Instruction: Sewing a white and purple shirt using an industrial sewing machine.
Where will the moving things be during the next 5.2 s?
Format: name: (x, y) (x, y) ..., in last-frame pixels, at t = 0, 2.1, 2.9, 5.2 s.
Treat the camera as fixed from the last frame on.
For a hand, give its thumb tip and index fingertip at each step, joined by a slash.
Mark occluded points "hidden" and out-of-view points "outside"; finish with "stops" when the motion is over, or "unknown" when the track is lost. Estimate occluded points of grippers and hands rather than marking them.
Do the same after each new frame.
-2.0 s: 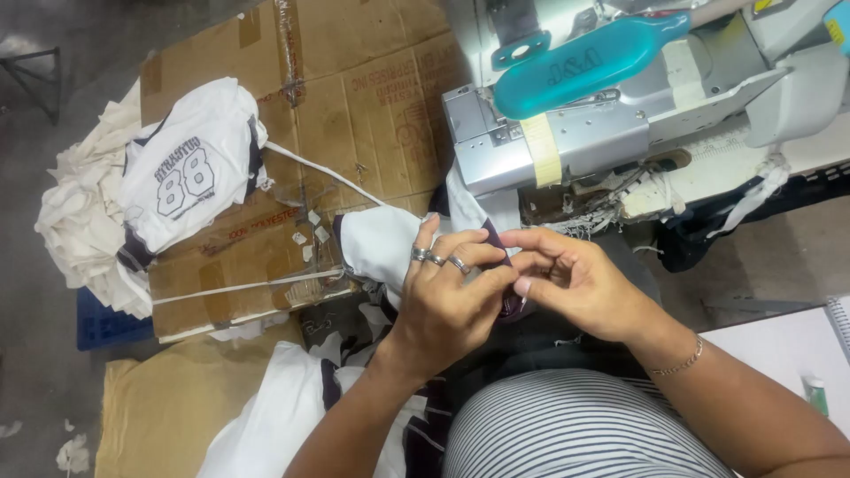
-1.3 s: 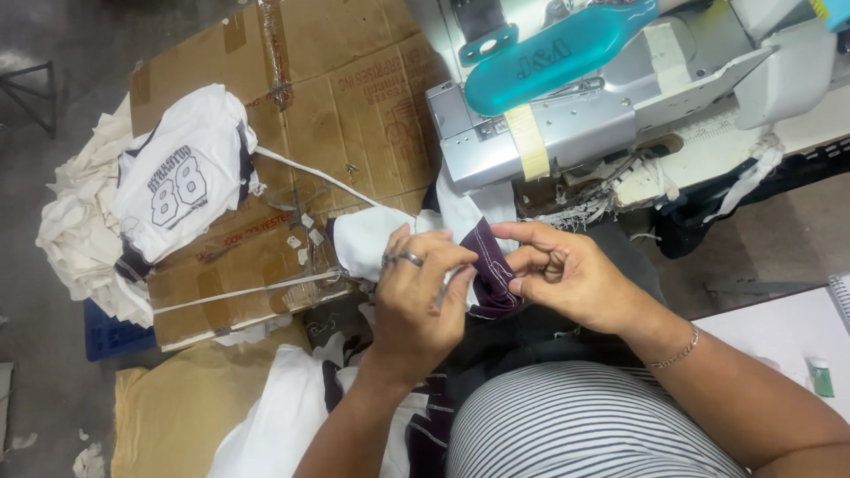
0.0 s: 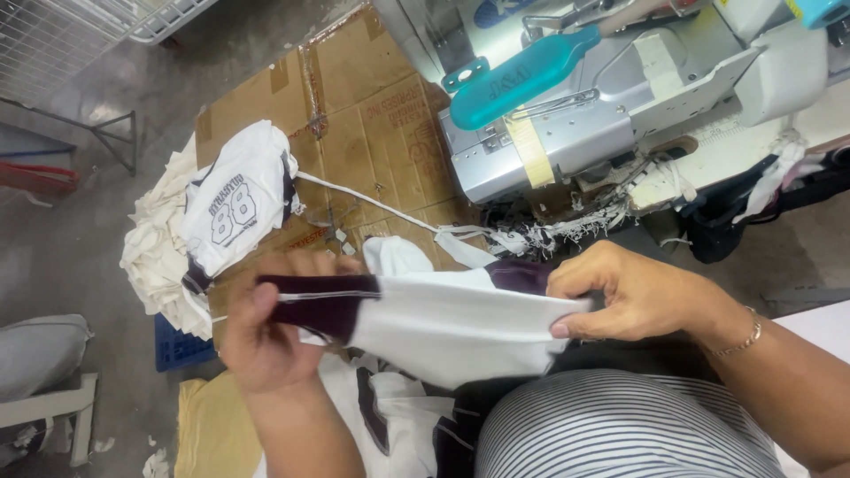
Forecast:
white and purple shirt: (432, 323) outside (370, 442) (370, 442)
left hand: (266, 289)/(288, 312) outside (201, 284)/(210, 294) unknown

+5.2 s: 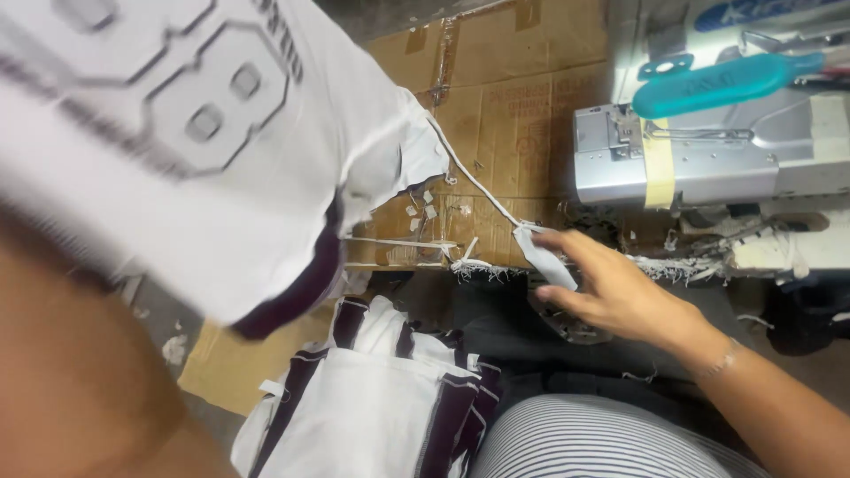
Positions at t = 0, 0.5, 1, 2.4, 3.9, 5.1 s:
white and purple shirt with 88 print: hidden (209, 345) (270, 179) (377, 168) (392, 165) (389, 162)
right hand: (540, 293)/(533, 242) (394, 374)/(382, 289) (524, 338)/(519, 338) (504, 299)/(512, 320) (510, 311)/(513, 338) (509, 315)/(522, 318)

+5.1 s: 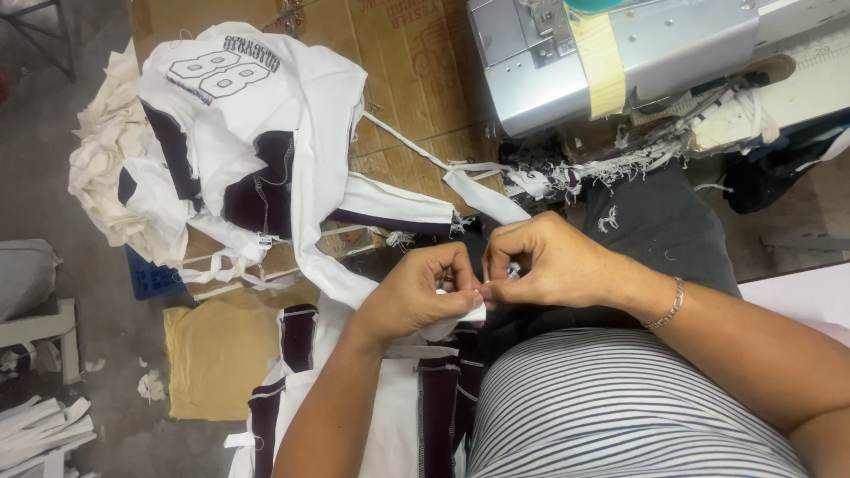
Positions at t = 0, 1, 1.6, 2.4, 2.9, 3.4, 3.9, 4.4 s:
white and purple shirt with 88 print: (263, 149) (258, 145) (261, 148) (257, 150) (284, 128) (270, 137) stops
left hand: (479, 301)/(473, 291) (385, 274)/(391, 270) (392, 279)/(399, 273) (456, 249)/(470, 246) (505, 248)/(523, 221) (512, 242)/(543, 211) (514, 261)/(520, 194) (508, 271)/(493, 224)
right hand: (481, 294)/(496, 293) (451, 228)/(453, 216) (448, 248)/(448, 247) (484, 291)/(515, 308) (519, 251)/(529, 283) (514, 253)/(514, 280) (508, 243)/(530, 280) (512, 243)/(537, 278)

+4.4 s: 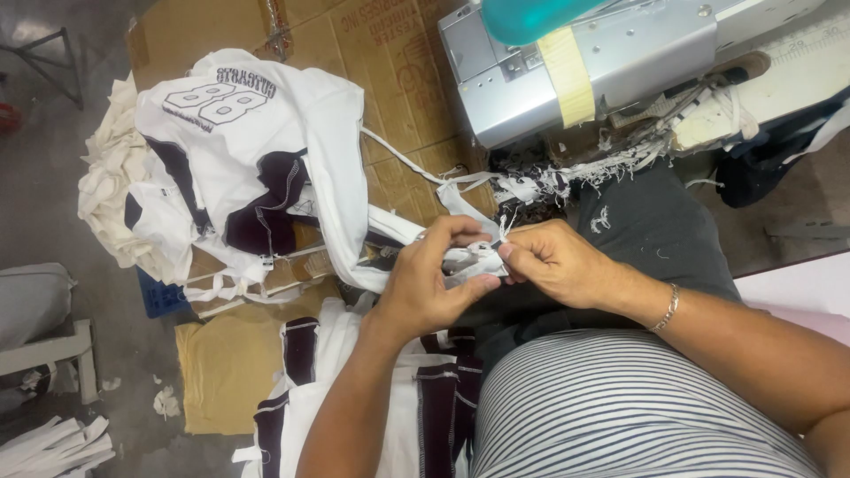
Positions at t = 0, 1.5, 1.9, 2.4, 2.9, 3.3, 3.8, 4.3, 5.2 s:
white and purple shirt with 88 print: (260, 157) (260, 158) (262, 154) (260, 158) (263, 156) (261, 159) (256, 156) (256, 162) (258, 174)
left hand: (496, 277)/(480, 231) (496, 249)/(509, 224) (511, 274)/(476, 203) (488, 271)/(482, 253) (493, 267)/(486, 254) (494, 258)/(482, 260) (490, 260)/(487, 262) (488, 261)/(483, 267) (494, 269)/(491, 270)
right hand: (501, 249)/(527, 282) (502, 247)/(495, 269) (497, 240)/(501, 268) (500, 238)/(523, 259) (497, 235)/(514, 252) (496, 235)/(512, 247) (496, 232)/(509, 244) (507, 223)/(509, 233) (491, 266)/(482, 250)

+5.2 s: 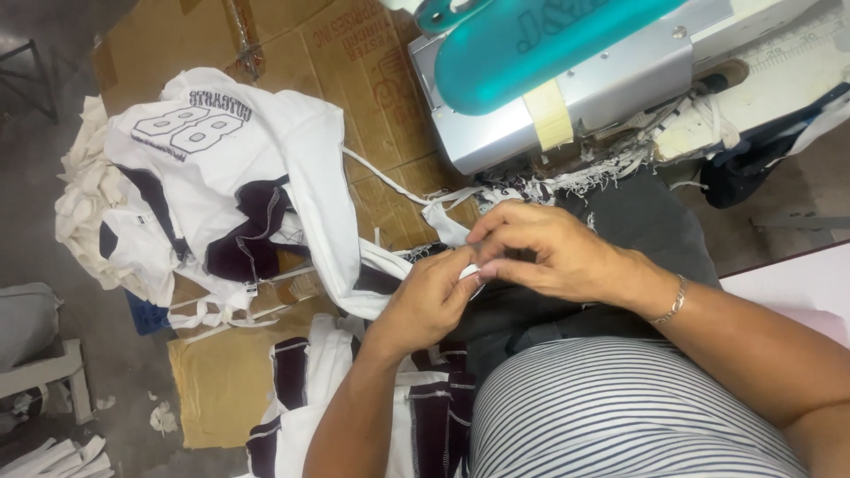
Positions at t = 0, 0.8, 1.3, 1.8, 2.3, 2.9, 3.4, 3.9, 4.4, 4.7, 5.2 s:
white and purple shirt with 88 print: (242, 179) (301, 195) (288, 192) (239, 179) (233, 184) (245, 172) (242, 166) (241, 173) (247, 165) (240, 165) (236, 169)
small red-handled thread snips: hidden hidden hidden hidden hidden (481, 257) (499, 219) (510, 234) (491, 265) (494, 249) (488, 232)
left hand: (484, 273)/(482, 274) (464, 266)/(464, 278) (459, 270)/(458, 285) (457, 273)/(461, 281) (455, 270)/(455, 283) (466, 264)/(469, 273) (462, 273)/(453, 287) (463, 275)/(453, 204) (465, 286)/(443, 198) (468, 289)/(459, 221) (455, 270)/(473, 278)
right hand: (481, 271)/(472, 254) (683, 203)/(680, 202) (745, 255)/(727, 230) unknown

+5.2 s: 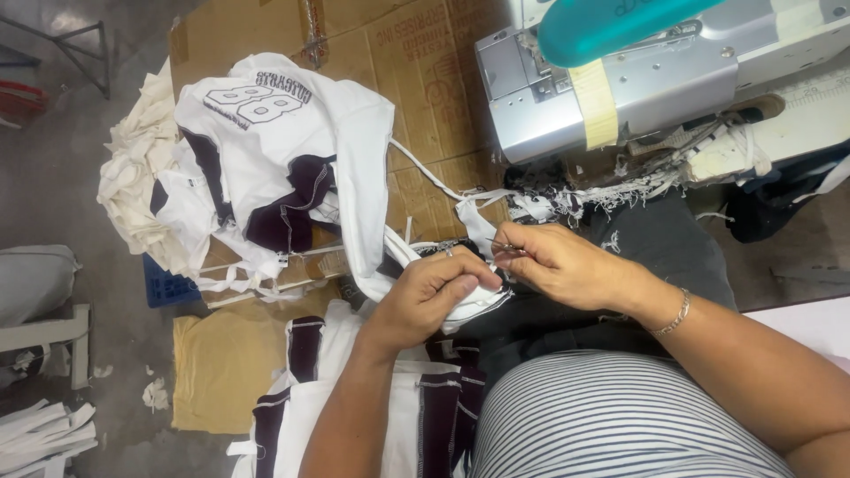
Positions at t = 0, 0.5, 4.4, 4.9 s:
white and purple shirt with 88 print: (287, 159) (295, 160) (206, 188) (337, 185)
small red-handled thread snips: (510, 248) (517, 264) hidden hidden
left hand: (480, 277)/(496, 287) (476, 289)/(499, 258) unknown
right hand: (502, 259)/(503, 266) (522, 260)/(523, 293) (412, 221)/(428, 213) (533, 231)/(521, 228)

